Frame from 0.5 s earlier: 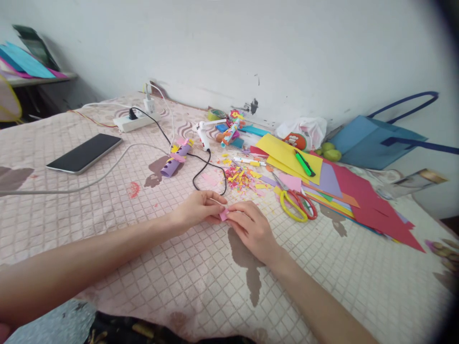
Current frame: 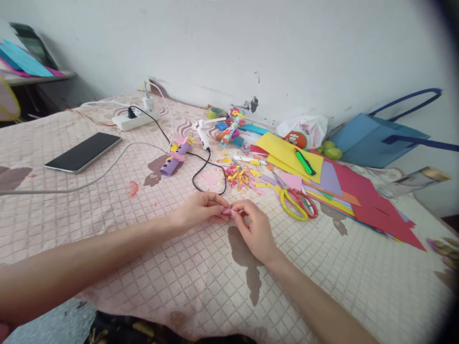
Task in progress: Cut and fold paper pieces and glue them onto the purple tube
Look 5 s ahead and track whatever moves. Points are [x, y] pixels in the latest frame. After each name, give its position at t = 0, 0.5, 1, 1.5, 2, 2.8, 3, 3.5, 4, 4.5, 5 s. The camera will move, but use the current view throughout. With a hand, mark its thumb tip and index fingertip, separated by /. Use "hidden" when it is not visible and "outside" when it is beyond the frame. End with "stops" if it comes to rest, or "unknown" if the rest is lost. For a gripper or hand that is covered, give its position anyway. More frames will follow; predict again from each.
left hand: [230, 210]/[229, 209] [232, 213]/[229, 215] [232, 213]/[229, 213] [233, 211]/[230, 208] [234, 213]/[231, 209] [236, 216]/[230, 213] [236, 216]/[231, 211] [236, 217]/[234, 210] [234, 215]/[231, 207] [231, 213]/[229, 202] [227, 215]/[233, 207]
right hand: [235, 213]/[230, 215] [233, 213]/[232, 214] [236, 213]/[235, 213] [237, 212]/[238, 209] [234, 214]/[236, 209] [233, 214]/[235, 210] [235, 212]/[236, 209] [232, 217]/[233, 212] [234, 214]/[235, 211] [238, 216]/[229, 213] [237, 217]/[229, 219]

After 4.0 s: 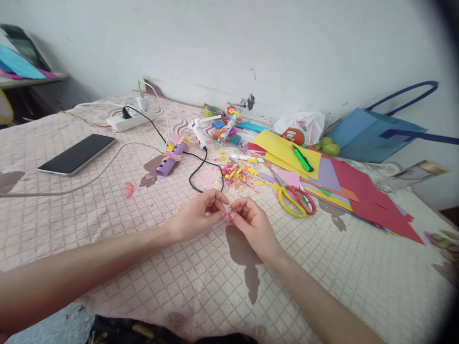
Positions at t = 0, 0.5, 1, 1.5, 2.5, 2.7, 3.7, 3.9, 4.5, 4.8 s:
left hand: [230, 214]/[228, 206] [228, 212]/[226, 201] [224, 214]/[230, 206] [227, 215]/[227, 209] [231, 214]/[227, 212] [228, 210]/[224, 208] [227, 212]/[220, 217] [227, 211]/[221, 217] [227, 211]/[221, 216] [228, 218]/[222, 221]
right hand: [231, 213]/[232, 210] [235, 215]/[225, 212] [234, 216]/[226, 218] [234, 212]/[230, 220] [231, 211]/[233, 221] [232, 208]/[232, 219] [229, 212]/[229, 224] [229, 212]/[229, 223] [228, 217]/[227, 224] [226, 218]/[225, 226]

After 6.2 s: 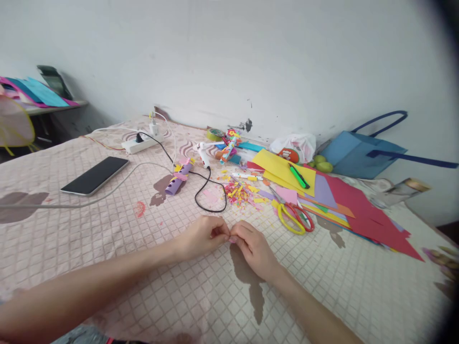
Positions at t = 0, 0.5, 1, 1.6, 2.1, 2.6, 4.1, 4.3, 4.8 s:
small pink paper piece: [231, 238] [213, 223] [174, 196] [175, 192] [177, 192] [178, 192] [172, 171] [175, 173] [176, 171]
decorated purple paper tube: [180, 176] [179, 174] [179, 172] [178, 166] [179, 169] [176, 167] stops
white hot glue gun: [204, 153] [204, 153] [204, 153] [204, 153] [204, 153] [204, 153] [202, 151] [203, 151] [213, 138]
left hand: [228, 237]/[228, 242] [208, 222]/[208, 226] [174, 193]/[175, 196] [174, 191]/[175, 194] [174, 191]/[175, 194] [174, 191]/[174, 194] [170, 171]/[170, 177] [172, 172]/[171, 177] [174, 170]/[173, 175]
right hand: [233, 236]/[234, 246] [230, 212]/[227, 213] [186, 172]/[179, 170] [192, 159]/[193, 163] [186, 173]/[182, 174] [179, 165]/[183, 169] [198, 160]/[204, 160] [198, 158]/[203, 160] [209, 144]/[210, 150]

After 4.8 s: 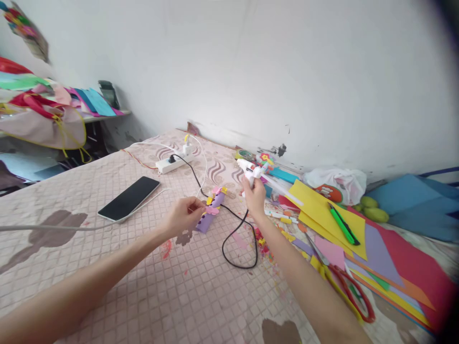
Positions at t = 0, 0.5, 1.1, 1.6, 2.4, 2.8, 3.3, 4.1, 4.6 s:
small pink paper piece: [208, 209] [202, 217] [202, 231] [202, 230] [204, 231] [204, 231] [200, 228] [202, 227] [203, 226]
white hot glue gun: [250, 172] [269, 219] [248, 241] [240, 239] [239, 238] [239, 238] [246, 233] [252, 229] [254, 229]
left hand: [207, 209]/[204, 213] [201, 219]/[198, 222] [201, 229]/[197, 233] [200, 229]/[197, 233] [198, 232]/[203, 232] [198, 235]/[204, 234] [198, 228]/[193, 233] [204, 228]/[194, 230] [205, 227]/[194, 228]
right hand: [245, 179]/[244, 183] [260, 227]/[262, 245] [243, 254]/[244, 262] [234, 251]/[242, 264] [233, 251]/[239, 269] [232, 251]/[239, 267] [240, 246]/[243, 254] [245, 240]/[248, 251] [246, 240]/[248, 249]

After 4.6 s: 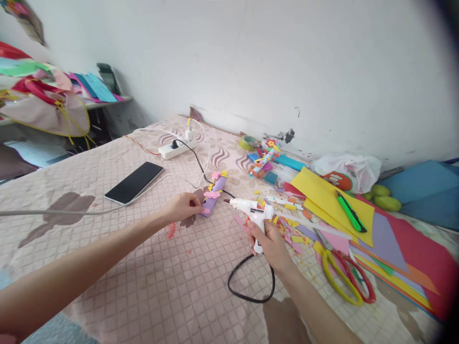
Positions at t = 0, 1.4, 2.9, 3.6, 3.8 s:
white hot glue gun: [257, 212] [252, 214] [252, 178] [241, 179] [241, 179]
left hand: [208, 210]/[197, 212] [205, 210]/[200, 210] [205, 214]/[202, 209] [198, 211]/[203, 207] [199, 209]/[204, 204]
right hand: [249, 223]/[250, 232] [245, 224]/[246, 233] [247, 184]/[247, 188] [237, 198]/[237, 197] [223, 209]/[220, 213]

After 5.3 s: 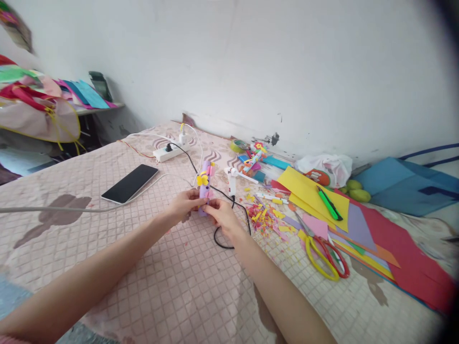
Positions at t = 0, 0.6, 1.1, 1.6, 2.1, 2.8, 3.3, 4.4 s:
left hand: [209, 199]/[209, 198] [207, 201]/[207, 198] [210, 200]/[210, 197] [211, 196]/[210, 192] [207, 198]/[203, 193] [193, 193]/[189, 195] unknown
right hand: [203, 205]/[206, 206] [237, 228]/[233, 227] [249, 237]/[244, 239] [262, 245]/[255, 249] [266, 246]/[258, 249] [304, 233]/[295, 237] [345, 235]/[339, 255] [353, 238]/[354, 248]

